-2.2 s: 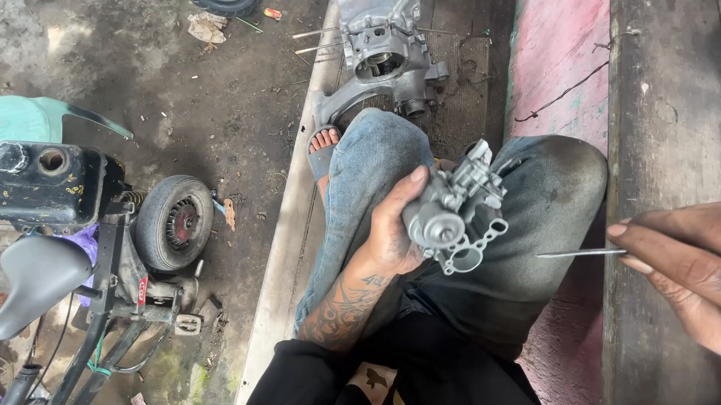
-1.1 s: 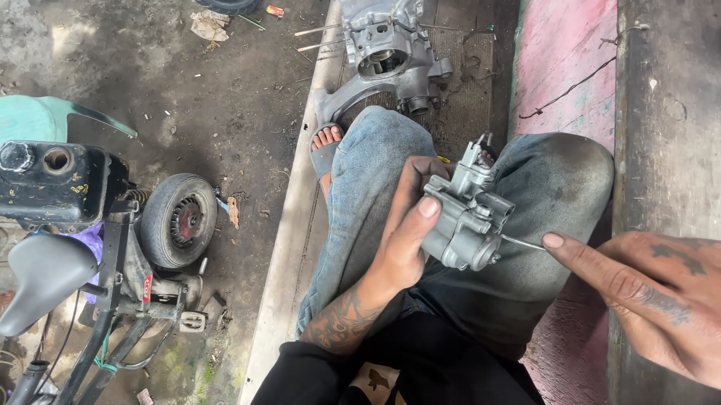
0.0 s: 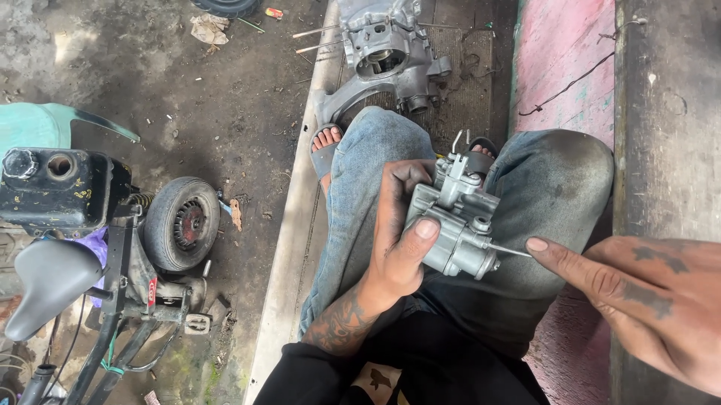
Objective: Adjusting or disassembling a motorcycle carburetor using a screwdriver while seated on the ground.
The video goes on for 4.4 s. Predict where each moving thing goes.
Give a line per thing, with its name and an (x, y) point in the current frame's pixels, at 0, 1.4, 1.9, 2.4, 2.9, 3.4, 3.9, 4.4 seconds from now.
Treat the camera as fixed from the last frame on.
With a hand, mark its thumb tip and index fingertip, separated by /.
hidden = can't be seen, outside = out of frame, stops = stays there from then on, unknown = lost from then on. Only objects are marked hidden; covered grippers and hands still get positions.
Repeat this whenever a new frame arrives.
silver metal carburetor: (455, 220) (448, 211) (455, 224) (467, 232) (463, 254) (473, 274) (465, 278) (472, 285)
thin screwdriver-like metal tool: (527, 255) (535, 237) (525, 240) (536, 233) (540, 246) (555, 261) hidden hidden
left hand: (431, 226)/(430, 188) (427, 202)/(426, 180) (428, 209)/(445, 187) (446, 188)/(474, 198) (447, 204)/(465, 231) (458, 216)/(477, 249) (445, 222)/(469, 251) (451, 226)/(481, 255)
right hand: (596, 293)/(536, 245) (594, 262)/(530, 235) (553, 245)/(531, 222) (599, 245)/(546, 209) (580, 245)/(528, 226) (592, 277)/(538, 238) (573, 284)/(522, 246) (570, 297)/(518, 254)

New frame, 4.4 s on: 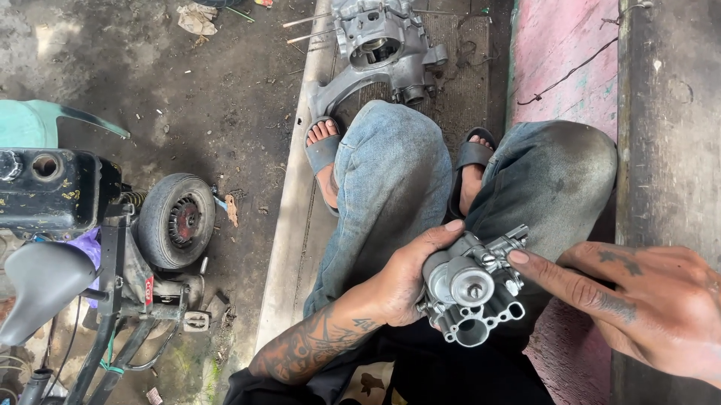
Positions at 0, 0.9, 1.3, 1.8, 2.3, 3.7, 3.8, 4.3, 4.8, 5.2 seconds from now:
silver metal carburetor: (474, 286) (477, 300) (481, 306) (481, 313) (476, 298) (379, 131) (386, 130) (426, 157) (433, 167) (432, 164)
thin screwdriver-like metal tool: hidden (567, 284) (571, 291) (575, 296) (589, 271) (465, 151) (462, 156) (487, 173) (487, 156) (474, 144)
left hand: (452, 225)/(483, 254) (465, 240)/(480, 284) (470, 245)/(483, 297) (474, 251)/(489, 297) (465, 238)/(481, 282) (338, 149)/(361, 76) (350, 144)/(368, 78) (407, 179)/(402, 120) (427, 209)/(400, 144) (438, 204)/(402, 145)
right hand: (578, 298)/(523, 255) (595, 317)/(523, 283) (597, 315)/(523, 286) (597, 313)/(524, 292) (611, 293)/(546, 274) (523, 166)/(482, 144) (516, 175)/(477, 147) (496, 190)/(476, 167) (475, 163)/(474, 155) (489, 166)/(479, 147)

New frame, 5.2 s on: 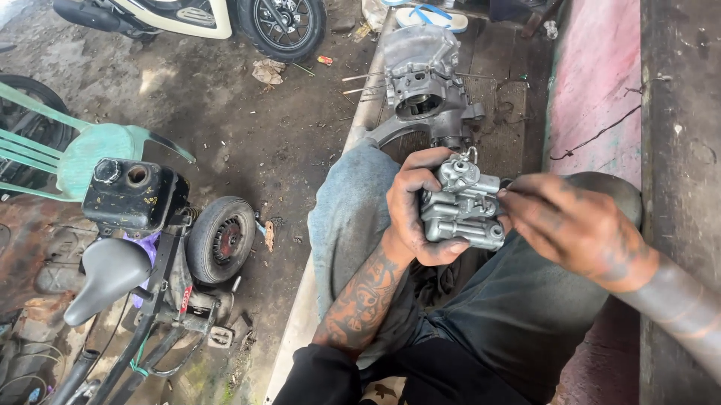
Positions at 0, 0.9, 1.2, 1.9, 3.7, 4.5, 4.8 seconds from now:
silver metal carburetor: (462, 205) (471, 245) (485, 244) (493, 247) (395, 139) (360, 146) (377, 159)
thin screwdriver-like metal tool: (501, 194) (571, 169) (582, 180) (566, 224) hidden hidden hidden
dark grey rag: (442, 279) (442, 279) (442, 279) (442, 279) (442, 279) (432, 245) (450, 156)
left hand: (465, 241)/(438, 186) (456, 275)/(454, 210) (483, 288)/(467, 222) (499, 290)/(478, 226) (360, 130)/(405, 114) (329, 139)/(358, 124) (353, 148)/(380, 138)
right hand: (515, 214)/(505, 196) (612, 182)/(591, 168) (627, 191)/(607, 168) (630, 245)/(597, 218) (532, 134)/(548, 129) (468, 245)/(467, 249) (520, 161)/(522, 160)

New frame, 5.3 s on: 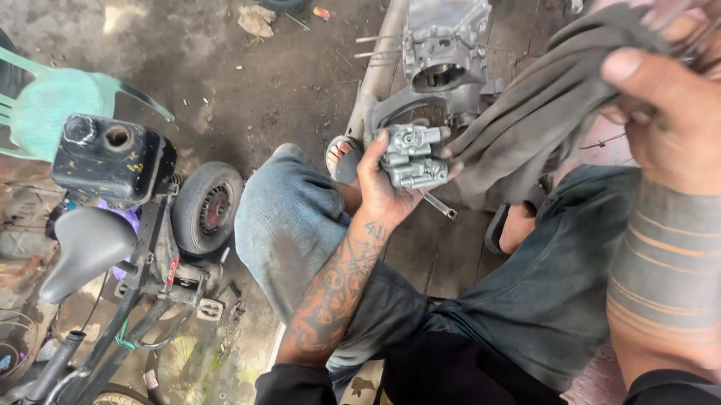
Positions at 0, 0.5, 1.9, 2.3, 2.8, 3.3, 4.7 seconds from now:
silver metal carburetor: (412, 158) (412, 178) (417, 179) (409, 178) (403, 161) (423, 155) (433, 161)
thin screwdriver-like metal tool: hidden (525, 152) (517, 110) (493, 113) (464, 117) (490, 103) (539, 123)
dark grey rag: hidden (460, 190) (476, 200) (461, 203) (461, 197) (472, 195) (488, 191)
left hand: (382, 133)/(421, 120) (387, 135)/(413, 156) (386, 132)/(434, 153) (388, 146)/(408, 147) (383, 129)/(409, 129) (404, 119)/(427, 123) (409, 132)/(428, 135)
right hand: (628, 65)/(650, 40) (473, 167)/(496, 128) (453, 130)/(442, 114) (422, 156)/(424, 139) (428, 145)/(423, 114) (454, 109)/(445, 109) (477, 121)/(461, 118)

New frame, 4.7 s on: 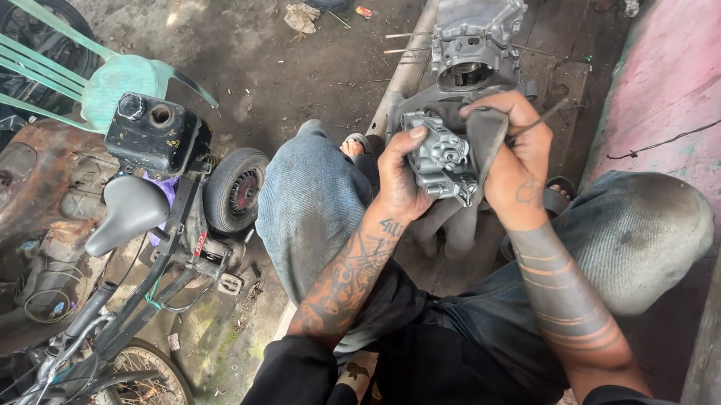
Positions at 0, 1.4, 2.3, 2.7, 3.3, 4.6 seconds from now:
silver metal carburetor: (439, 158) (420, 161) (386, 147) (395, 163) (450, 156) (435, 162)
thin screwdriver-like metal tool: (539, 120) (488, 128) (532, 116) (489, 157) (530, 159) hidden
dark grey rag: (467, 180) (455, 182) (467, 160) (444, 192) (488, 187) (469, 173)
left hand: (416, 127)/(437, 132) (398, 122)/(398, 142) (338, 140)/(390, 92) (369, 177)/(412, 111) (432, 131)/(452, 93) (466, 169)/(448, 137)
right hand: (475, 116)/(462, 113) (439, 118)/(423, 106) (472, 125)/(482, 62) (442, 156)/(428, 145) (503, 124)/(489, 114) (488, 123)/(474, 123)

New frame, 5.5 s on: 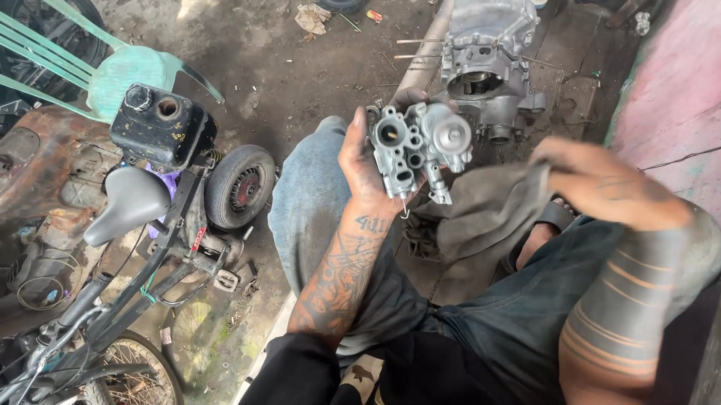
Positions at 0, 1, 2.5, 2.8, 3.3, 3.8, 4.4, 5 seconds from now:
silver metal carburetor: (417, 146) (431, 180) (452, 203) (453, 208) (454, 212) stops
thin screwdriver-like metal tool: hidden (497, 218) (559, 232) (544, 229) (531, 236) (526, 233) (507, 231) (516, 234)
dark grey rag: (487, 214) (428, 247) hidden hidden hidden hidden hidden hidden
left hand: (359, 110)/(416, 98) (410, 217)/(433, 158) (459, 238)/(462, 182) (467, 243)/(466, 190) (469, 248)/(465, 199) (470, 252)/(461, 204) (465, 250)/(456, 202) (471, 255)/(465, 204)
right hand: (545, 180)/(533, 179) (511, 240)/(483, 196) (579, 242)/(568, 223) (567, 246)/(554, 226) (565, 254)/(546, 237) (565, 249)/(541, 229) (543, 252)/(519, 228) (551, 251)/(526, 229)

